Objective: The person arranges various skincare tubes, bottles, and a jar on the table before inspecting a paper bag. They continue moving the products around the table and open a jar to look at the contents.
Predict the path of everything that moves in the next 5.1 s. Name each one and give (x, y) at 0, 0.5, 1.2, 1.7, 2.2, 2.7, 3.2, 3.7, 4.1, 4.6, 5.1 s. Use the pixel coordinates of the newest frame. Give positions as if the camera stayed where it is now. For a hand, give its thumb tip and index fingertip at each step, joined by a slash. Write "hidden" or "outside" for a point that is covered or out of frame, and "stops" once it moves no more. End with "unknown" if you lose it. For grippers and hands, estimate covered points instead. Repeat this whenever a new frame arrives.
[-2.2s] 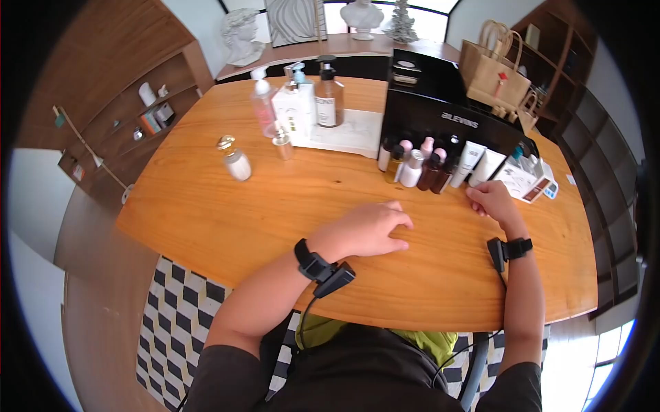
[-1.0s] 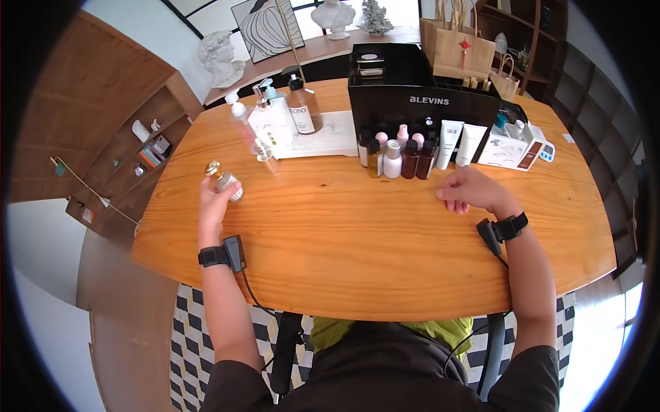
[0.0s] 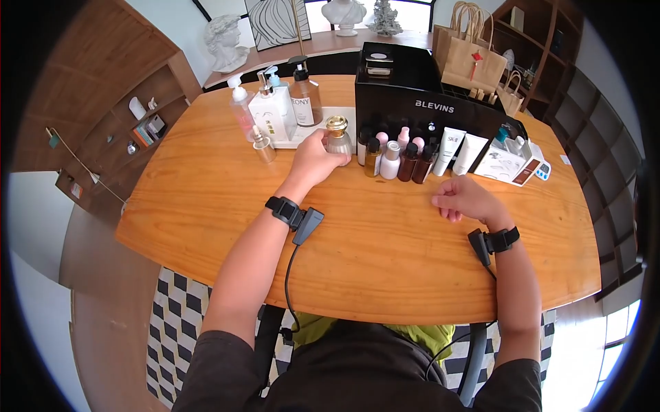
clear bottle with teal cap: (501, 137) (501, 137) (501, 137) (501, 137) (501, 137) (501, 137) (501, 137) (501, 137) (510, 129) (520, 119) (480, 168)
left hand: (346, 158)/(333, 136) (354, 159)/(339, 135) (348, 159)/(333, 141) (346, 159)/(333, 142) (347, 160)/(334, 142) (348, 160)/(334, 142) (341, 156)/(328, 137) (340, 183)/(336, 184) (347, 191)/(342, 189) stops

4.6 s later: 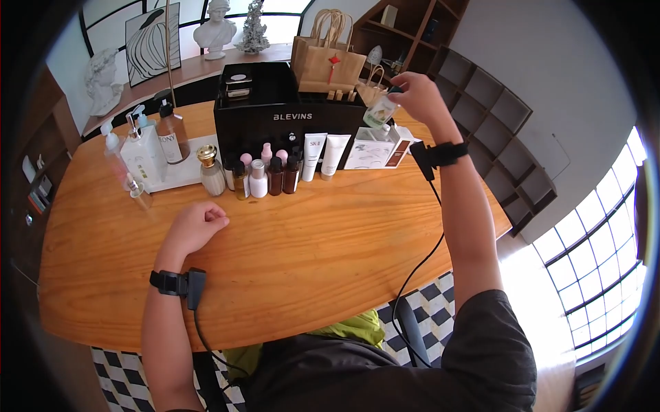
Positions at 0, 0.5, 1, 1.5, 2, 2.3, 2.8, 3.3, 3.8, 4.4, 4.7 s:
clear bottle with teal cap: (383, 108) (349, 163) stops
small white bottle: (384, 133) (384, 133) (384, 133) (384, 133) (384, 133) (385, 136) (389, 140) (393, 144) (370, 160) stops
right hand: (390, 96)/(394, 83) (358, 151)/(356, 137) (357, 148)/(356, 135) (348, 150)/(358, 137) (337, 155)/(351, 148) (358, 125)/(372, 129) (379, 134)/(383, 128) (406, 128)/(402, 122) (381, 148)/(375, 140) (377, 144)/(376, 136) (377, 144)/(377, 137)

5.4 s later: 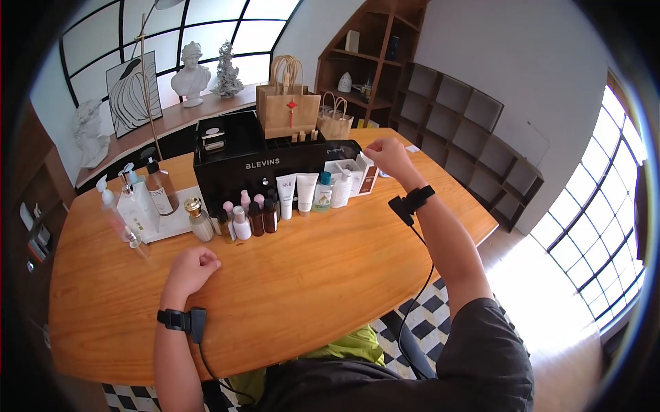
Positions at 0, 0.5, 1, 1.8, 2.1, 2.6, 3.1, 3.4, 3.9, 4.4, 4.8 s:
wooden clothespin: hidden hidden hidden hidden (296, 76) (312, 96) (305, 125) (293, 134) (291, 122) (283, 140) (283, 140)
brown paper bag with red tassel: (291, 113) (291, 113) (291, 113) (291, 113) (291, 113) (291, 113) (291, 113) (291, 113) (291, 113) (292, 112) (289, 93)
right hand: (367, 151)/(370, 152) (309, 94)/(308, 84) (304, 79)/(297, 79) (284, 78)/(286, 77) (287, 71)/(289, 68) (316, 109)/(318, 113) (316, 130)/(312, 121) (301, 129)/(298, 125) (291, 115)/(294, 109) (304, 111)/(309, 106) (307, 85)/(311, 87)

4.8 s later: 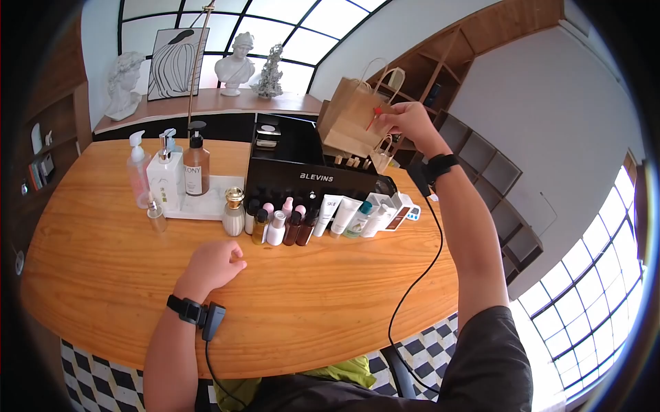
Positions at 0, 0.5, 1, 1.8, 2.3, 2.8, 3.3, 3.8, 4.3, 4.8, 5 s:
brown paper bag with red tassel: (358, 117) (389, 143) (318, 270) (341, 234) (405, 159) (401, 117) (387, 105) (370, 119) (360, 127) stops
bunch of folded brown paper bags: (328, 118) (328, 118) (328, 118) (328, 118) (335, 145) (321, 132) (332, 143) (330, 125) (327, 106) (333, 103) (332, 104)
left hand: (243, 265)/(236, 257) (243, 265)/(236, 257) (259, 249)/(256, 243) (247, 232)/(258, 239) (337, 157)/(331, 133) (343, 113)/(338, 111) (330, 110)/(330, 104) (325, 106)/(322, 108) (326, 102)/(325, 102) (330, 97)/(329, 95) (330, 93)/(331, 91)
right hand: (380, 117)/(382, 120) (432, 154)/(436, 156) (352, 286)/(353, 281) (371, 255)/(372, 247) (433, 169)/(433, 171) (419, 120)/(426, 123) (407, 108)/(409, 112) (390, 113)/(394, 118) (375, 121)/(379, 117) stops

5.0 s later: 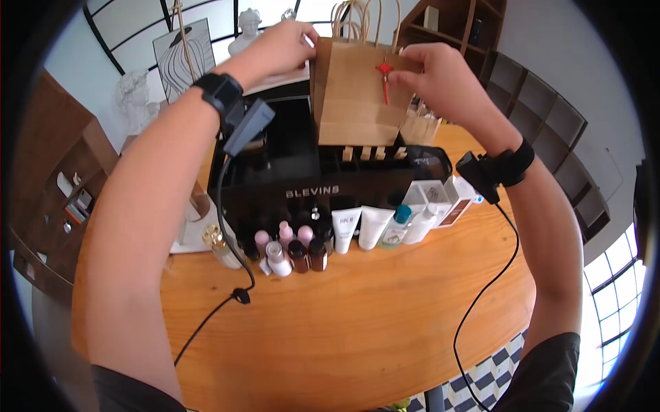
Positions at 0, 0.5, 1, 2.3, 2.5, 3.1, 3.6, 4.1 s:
brown paper bag with red tassel: (363, 93) (361, 111) stops
bunch of folded brown paper bags: (321, 66) (333, 70) (335, 77) stops
left hand: (314, 52)/(316, 48) (326, 59)/(324, 60) (320, 51)/(313, 56) (295, 89)/(292, 95) (296, 92)/(299, 95) (304, 101)/(325, 83) (299, 110)/(294, 97) (285, 113)/(309, 72)
right hand: (394, 78)/(403, 66) (379, 107)/(392, 86) (409, 90)/(397, 77) (428, 93)/(408, 92) (420, 103)/(410, 93) (428, 97)/(401, 79) (438, 92)/(417, 86) (426, 96)/(397, 86)

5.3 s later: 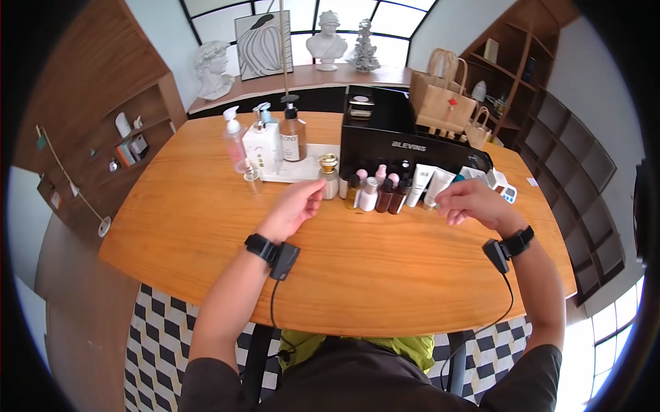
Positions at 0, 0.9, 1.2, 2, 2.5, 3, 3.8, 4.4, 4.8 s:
left hand: (322, 180)/(323, 190) (334, 201)/(334, 208) (331, 201)/(335, 206) unknown
right hand: (442, 206)/(437, 206) (421, 217)/(411, 219) stops

